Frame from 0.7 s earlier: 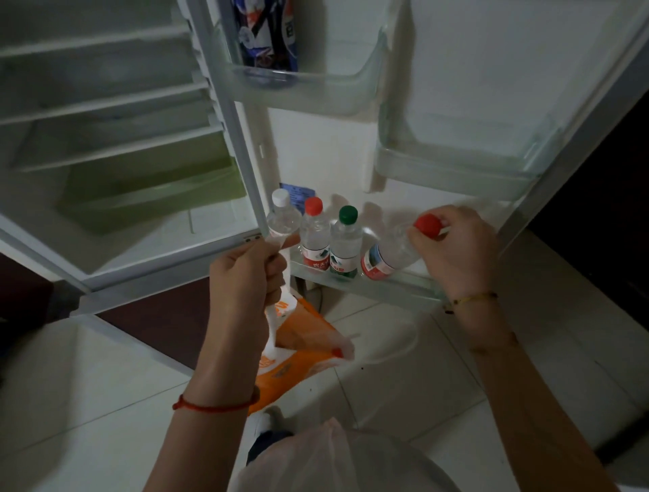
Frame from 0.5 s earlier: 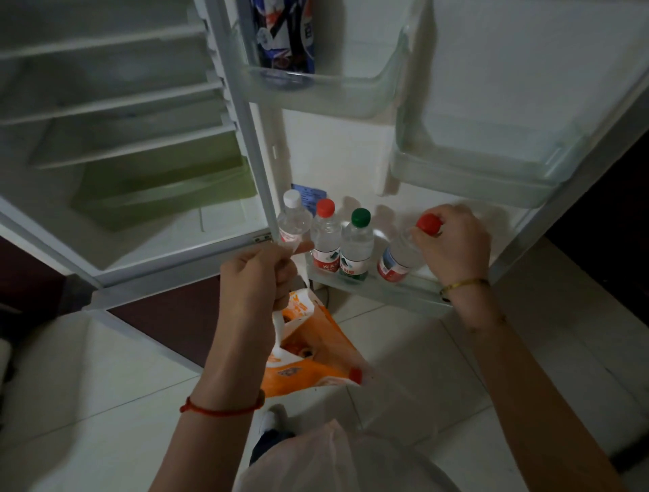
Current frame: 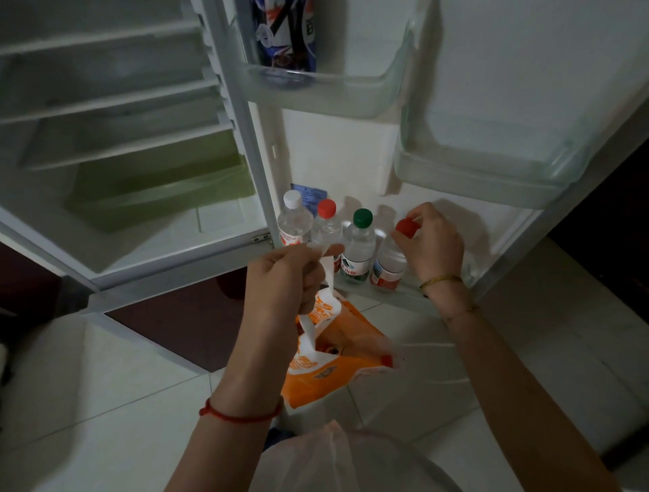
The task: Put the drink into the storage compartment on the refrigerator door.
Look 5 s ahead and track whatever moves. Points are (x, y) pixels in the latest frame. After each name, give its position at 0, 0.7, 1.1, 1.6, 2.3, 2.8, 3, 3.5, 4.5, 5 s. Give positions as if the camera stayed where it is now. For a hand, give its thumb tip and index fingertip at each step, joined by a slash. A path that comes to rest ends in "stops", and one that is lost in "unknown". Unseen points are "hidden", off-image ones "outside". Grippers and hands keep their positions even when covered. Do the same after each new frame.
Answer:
clear water bottle with red cap: hidden hidden hidden (359, 331) (453, 277) (439, 261) (439, 257) (424, 269) (423, 259) (423, 259)
orange and white tote bag: (333, 347) (322, 355) (325, 366) (339, 362) (332, 359) (352, 349) (355, 349) (307, 358) (201, 370) (151, 378)
left hand: (316, 250)/(339, 250) (313, 260)/(331, 260) (311, 270)/(323, 278) (277, 266)/(297, 281) (339, 283)/(354, 293) (328, 291)/(341, 296) (317, 291)/(332, 297) (280, 302)/(291, 310) (162, 338)/(164, 335) (135, 341)/(138, 339)
right hand: (394, 227)/(411, 218) (353, 356)/(355, 365) (305, 342)/(303, 348) (359, 336)/(358, 312) (470, 252)/(490, 247) (446, 219)/(464, 215) (441, 218)/(463, 215) (428, 242)/(440, 239) (340, 243)/(351, 240) (299, 239)/(311, 234)

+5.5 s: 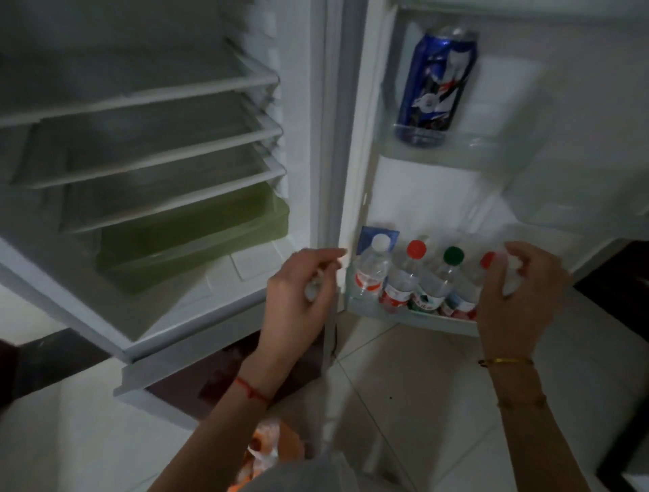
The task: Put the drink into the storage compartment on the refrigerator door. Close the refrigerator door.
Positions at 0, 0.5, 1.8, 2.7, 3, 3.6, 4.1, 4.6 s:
refrigerator door: (507, 167) (507, 167) (549, 159) (628, 295) (637, 363) (264, 447) (93, 288) (28, 135)
left hand: (331, 266)/(341, 254) (579, 218)/(599, 189) (601, 261)/(607, 266) outside outside outside outside outside
right hand: (505, 254)/(511, 249) outside outside outside outside outside outside outside

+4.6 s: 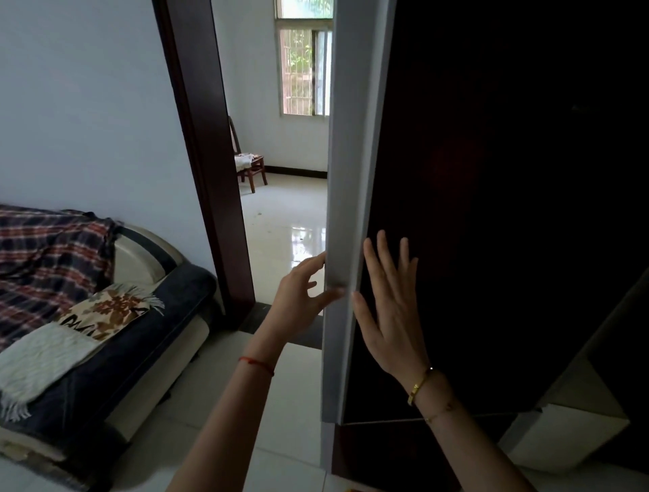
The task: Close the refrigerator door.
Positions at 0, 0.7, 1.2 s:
refrigerator door: (497, 203) (463, 181) (453, 183)
left hand: (345, 291)/(336, 251) (309, 229)/(290, 199) (311, 225)/(298, 195)
right hand: (355, 285)/(371, 241) (339, 240)/(361, 209) (334, 229)/(363, 199)

